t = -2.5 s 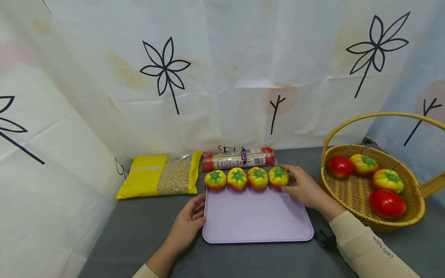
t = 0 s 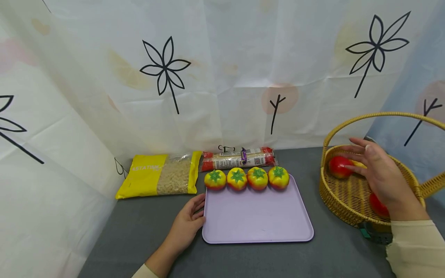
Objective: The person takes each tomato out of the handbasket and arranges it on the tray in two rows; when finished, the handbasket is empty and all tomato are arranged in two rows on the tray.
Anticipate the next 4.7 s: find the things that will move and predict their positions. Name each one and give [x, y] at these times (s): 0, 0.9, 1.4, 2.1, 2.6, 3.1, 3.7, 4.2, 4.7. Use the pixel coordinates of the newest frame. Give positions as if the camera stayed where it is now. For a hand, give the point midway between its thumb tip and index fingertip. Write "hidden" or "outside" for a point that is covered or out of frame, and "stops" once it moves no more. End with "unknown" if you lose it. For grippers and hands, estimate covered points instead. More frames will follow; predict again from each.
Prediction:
red and yellow tomato: [340, 167] [340, 167] [338, 166] [336, 171] [336, 179] [338, 166] [327, 163] [301, 175] [274, 189]
right hand: [356, 144] [347, 157] [342, 160] [337, 169] [330, 176] [336, 160] [324, 160] [296, 174] [268, 188]

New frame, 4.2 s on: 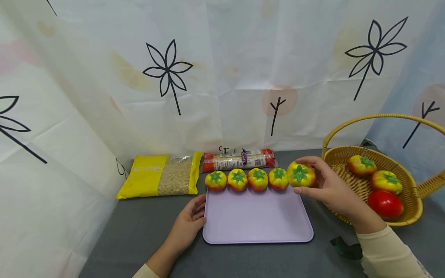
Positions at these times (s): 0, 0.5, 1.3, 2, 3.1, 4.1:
red and yellow tomato: [301, 175] [274, 190] [238, 197] [217, 201] stops
right hand: [297, 175] [268, 189] [231, 197] [214, 201] [253, 171] [344, 139]

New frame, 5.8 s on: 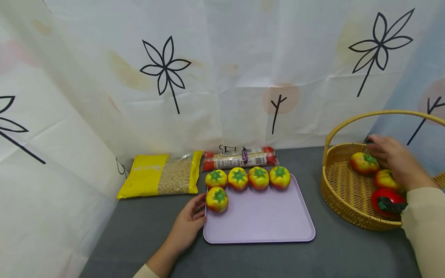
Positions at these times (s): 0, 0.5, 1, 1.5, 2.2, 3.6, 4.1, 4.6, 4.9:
red and yellow tomato: [364, 164] [356, 167] [351, 164] [345, 155] [343, 158] [261, 204] [244, 202] [241, 202] [241, 201]
right hand: [367, 139] [352, 158] [345, 159] [339, 151] [341, 154] [256, 202] [240, 203] [236, 202] [236, 200]

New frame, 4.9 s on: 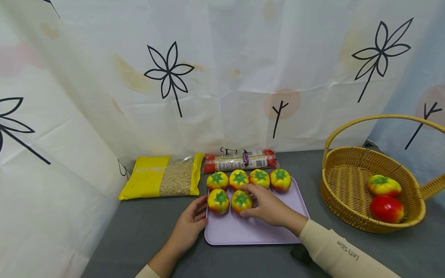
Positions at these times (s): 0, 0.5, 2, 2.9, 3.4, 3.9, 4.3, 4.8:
red and yellow tomato: [385, 186] [385, 186] [385, 186] [385, 186] [385, 186] [385, 186] [367, 185] [357, 185]
right hand: [238, 202] [239, 201] [315, 162] [372, 152] [382, 149] unknown

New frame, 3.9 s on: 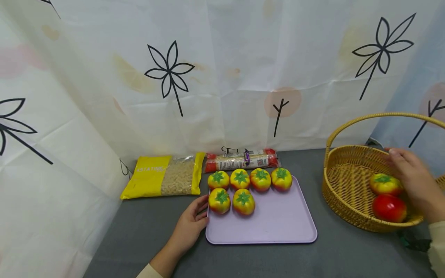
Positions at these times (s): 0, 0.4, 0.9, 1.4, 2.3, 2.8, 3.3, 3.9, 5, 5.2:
red and yellow tomato: [386, 185] [369, 184] [359, 184] [356, 178] [335, 173] [307, 186] [283, 202] [272, 204] [267, 201] [268, 201]

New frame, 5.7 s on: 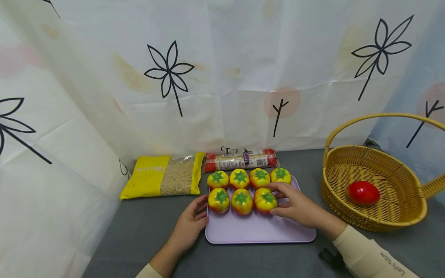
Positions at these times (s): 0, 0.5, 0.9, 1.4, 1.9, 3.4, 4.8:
red and yellow tomato: [364, 193] [364, 193] [364, 193] [364, 193] [364, 193] [359, 187] [329, 174]
right hand: [267, 198] [273, 192] [293, 178] [335, 156] [359, 153] [349, 186] [330, 170]

